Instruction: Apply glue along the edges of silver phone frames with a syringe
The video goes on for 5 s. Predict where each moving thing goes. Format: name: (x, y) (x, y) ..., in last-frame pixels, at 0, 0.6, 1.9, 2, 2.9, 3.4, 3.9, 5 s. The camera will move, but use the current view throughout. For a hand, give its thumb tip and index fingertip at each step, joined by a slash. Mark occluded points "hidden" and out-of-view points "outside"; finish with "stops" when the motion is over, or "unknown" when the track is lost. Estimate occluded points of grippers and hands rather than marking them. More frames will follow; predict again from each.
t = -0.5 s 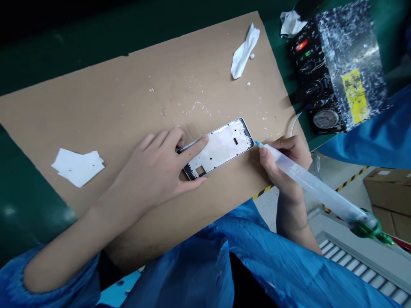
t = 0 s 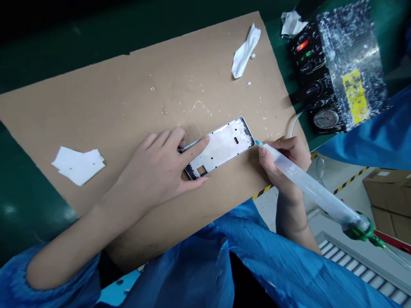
silver phone frame: (217, 148) (217, 148) (218, 148) (218, 148) (227, 144) (227, 146) stops
glue syringe with blue tip: (315, 190) (315, 190) (317, 190) (317, 190) (274, 190) (277, 196) (284, 197) (271, 201)
left hand: (199, 171)/(205, 141) (200, 171)/(205, 141) (199, 171)/(205, 141) (199, 171)/(206, 141) (209, 168)/(203, 122) (207, 170)/(206, 124) (205, 169)/(207, 125) (204, 169)/(207, 128)
right hand: (258, 150)/(268, 153) (257, 151)/(270, 154) (258, 150)/(271, 154) (258, 150)/(270, 154) (216, 173)/(227, 162) (219, 180)/(226, 174) (221, 181)/(229, 175) (211, 182)/(219, 176)

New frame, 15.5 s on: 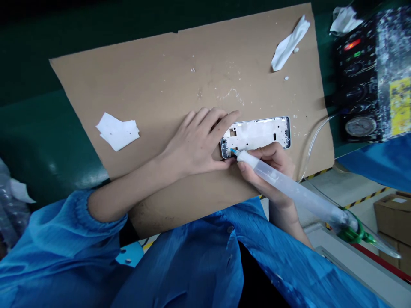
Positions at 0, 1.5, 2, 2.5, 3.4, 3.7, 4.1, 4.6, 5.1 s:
silver phone frame: (255, 138) outside outside hidden hidden hidden hidden hidden hidden
silver phone frame: hidden hidden hidden hidden (214, 148) (231, 159) (239, 159) stops
glue syringe with blue tip: (295, 192) hidden hidden (295, 168) (326, 179) (347, 160) (354, 153) (353, 156) (339, 158)
left hand: (229, 156)/(239, 116) outside outside unknown

